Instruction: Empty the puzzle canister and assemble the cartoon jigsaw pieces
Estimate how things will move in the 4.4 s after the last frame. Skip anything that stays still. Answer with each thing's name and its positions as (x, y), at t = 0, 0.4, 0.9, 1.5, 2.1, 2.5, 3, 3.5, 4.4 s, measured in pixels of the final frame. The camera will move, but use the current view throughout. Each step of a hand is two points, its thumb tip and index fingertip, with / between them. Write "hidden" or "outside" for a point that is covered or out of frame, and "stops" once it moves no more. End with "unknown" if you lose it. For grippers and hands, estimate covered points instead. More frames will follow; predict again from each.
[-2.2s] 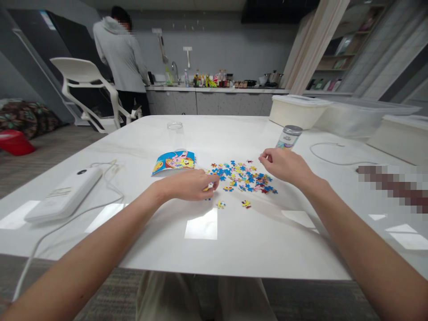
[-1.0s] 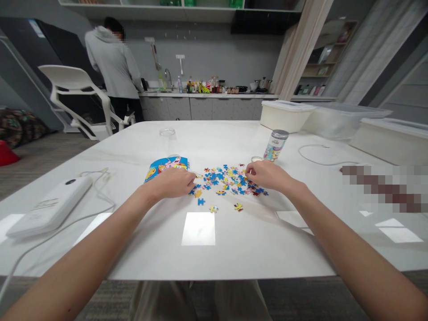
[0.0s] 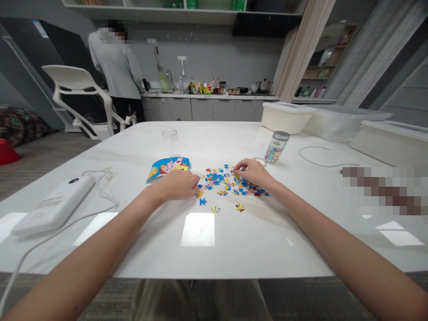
yellow puzzle piece with red and black marks: (233, 171) (235, 168) (234, 174) (246, 199) (245, 206) (243, 206) (244, 206) (243, 205) (247, 208)
left hand: (194, 184)/(190, 190) (194, 185)/(190, 190) (195, 185)/(190, 190) (218, 194)/(218, 194) (233, 216)/(239, 218) (233, 216)/(239, 220) stops
right hand: (235, 172)/(234, 172) (239, 169)/(233, 167) (235, 176)/(233, 169) (246, 198)/(241, 196) (248, 206)/(243, 204) (247, 207)/(241, 205) (247, 207)/(243, 203) (248, 210)/(242, 205) (251, 209)/(251, 209)

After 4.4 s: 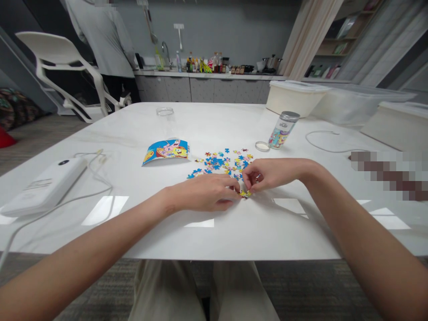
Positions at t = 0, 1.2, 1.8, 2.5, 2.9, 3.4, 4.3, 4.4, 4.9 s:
yellow puzzle piece with dark edge: (243, 194) (241, 194) (241, 194) (235, 197) (234, 199) (234, 199) (234, 202) (233, 203) (228, 204)
yellow puzzle piece with red and black marks: (247, 193) (247, 195) (248, 196) (242, 194) (239, 193) (240, 194) stops
left hand: (230, 202)/(239, 206) (214, 177)/(215, 182) (213, 195)/(214, 194) (216, 192)/(217, 192) (216, 191)/(216, 191) (216, 194)/(215, 192) (227, 205)/(234, 204) (224, 205)/(233, 205) (211, 191)/(210, 194)
right hand: (252, 194)/(251, 193) (248, 194)/(246, 193) (249, 200)/(248, 195) (237, 199)/(233, 198) (240, 192)/(235, 191) (243, 195)/(239, 195) (243, 195)/(238, 194) (243, 195)/(238, 194) (244, 190)/(238, 193)

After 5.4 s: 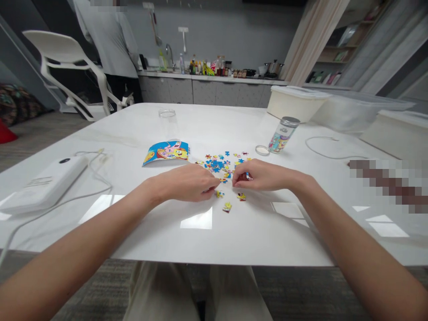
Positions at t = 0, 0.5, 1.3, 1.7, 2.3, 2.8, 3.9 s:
yellow puzzle piece with red and black marks: (241, 197) (241, 197) (242, 197) (241, 203) (232, 201) (234, 205) (233, 206)
left hand: (211, 190)/(205, 193) (219, 207)/(223, 201) (221, 201)/(224, 200) (222, 202)/(226, 203) (228, 198)/(224, 204) (227, 202)/(218, 207) (224, 209)/(222, 204)
right hand: (239, 186)/(235, 191) (237, 180)/(234, 185) (245, 199)/(246, 197) (244, 202)/(245, 201) (237, 203)/(233, 204) (238, 208)/(239, 206) (234, 211)/(235, 205)

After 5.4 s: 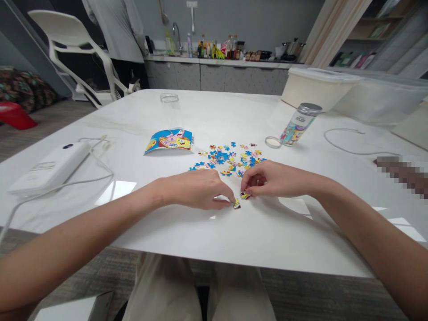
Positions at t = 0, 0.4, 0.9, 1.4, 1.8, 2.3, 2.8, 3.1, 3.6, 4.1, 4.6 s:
left hand: (225, 203)/(234, 208) (225, 201)/(232, 204) (225, 200)/(230, 204) (236, 203)/(235, 196) (202, 165)/(198, 164) (198, 164)/(192, 159) (195, 162)/(191, 160) (193, 159)/(190, 160) (194, 162)/(193, 163) (191, 159)/(190, 162) (190, 158)/(188, 161)
right hand: (247, 196)/(242, 197) (246, 195)/(244, 195) (256, 200)/(252, 200) (266, 188)/(266, 189) (273, 151)/(272, 156) (273, 164)/(265, 164) (270, 157)/(269, 160) (268, 156)/(266, 158) (267, 161)/(265, 164) (266, 155)/(264, 156) (272, 161)/(267, 162)

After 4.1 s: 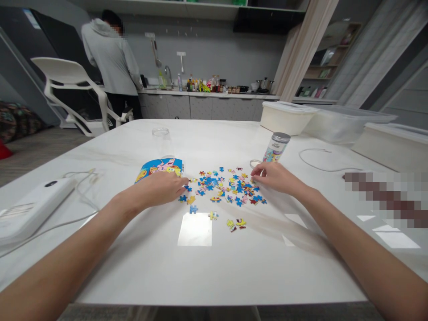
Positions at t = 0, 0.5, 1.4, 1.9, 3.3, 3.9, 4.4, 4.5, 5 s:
left hand: (182, 187)/(181, 189) (181, 187)/(180, 189) (192, 182)/(195, 181) (180, 186)/(188, 180) (209, 195)/(213, 185) (210, 198)/(214, 190) (207, 201)/(213, 193) (207, 201)/(214, 193) (206, 197)/(212, 192)
right hand: (253, 178)/(251, 179) (258, 184)/(254, 184) (251, 179)/(247, 181) (253, 173)/(249, 175) (249, 179)/(244, 182) (245, 183)/(240, 186) (242, 184)/(237, 185) (241, 185)/(235, 186) (236, 186)/(228, 186)

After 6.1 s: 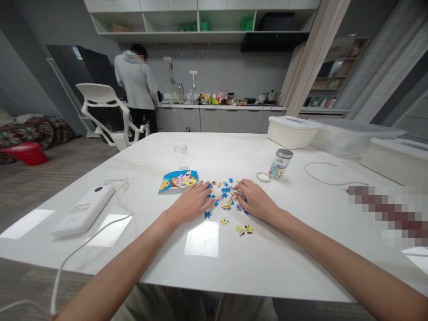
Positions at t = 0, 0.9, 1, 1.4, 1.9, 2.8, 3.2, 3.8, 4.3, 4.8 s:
yellow and pink puzzle piece: hidden (238, 197) (239, 197) (234, 193) (232, 203) (230, 204) (229, 206) (231, 207) (233, 227) (238, 233)
left hand: (215, 200)/(212, 193) (216, 199)/(213, 196) (213, 196)/(209, 194) (219, 200)/(218, 200) (233, 206)/(226, 204) (232, 212)/(230, 200) (232, 215)/(230, 205) (230, 216)/(229, 206) (231, 235)/(235, 230) (237, 241)/(244, 236)
right hand: (237, 195)/(234, 193) (240, 196)/(239, 197) (242, 197)/(241, 198) (239, 195)/(236, 197) (232, 204)/(237, 196) (232, 202)/(234, 198) (230, 209)/(232, 206) (231, 210)/(234, 206) (248, 223)/(246, 224) (253, 233)/(250, 228)

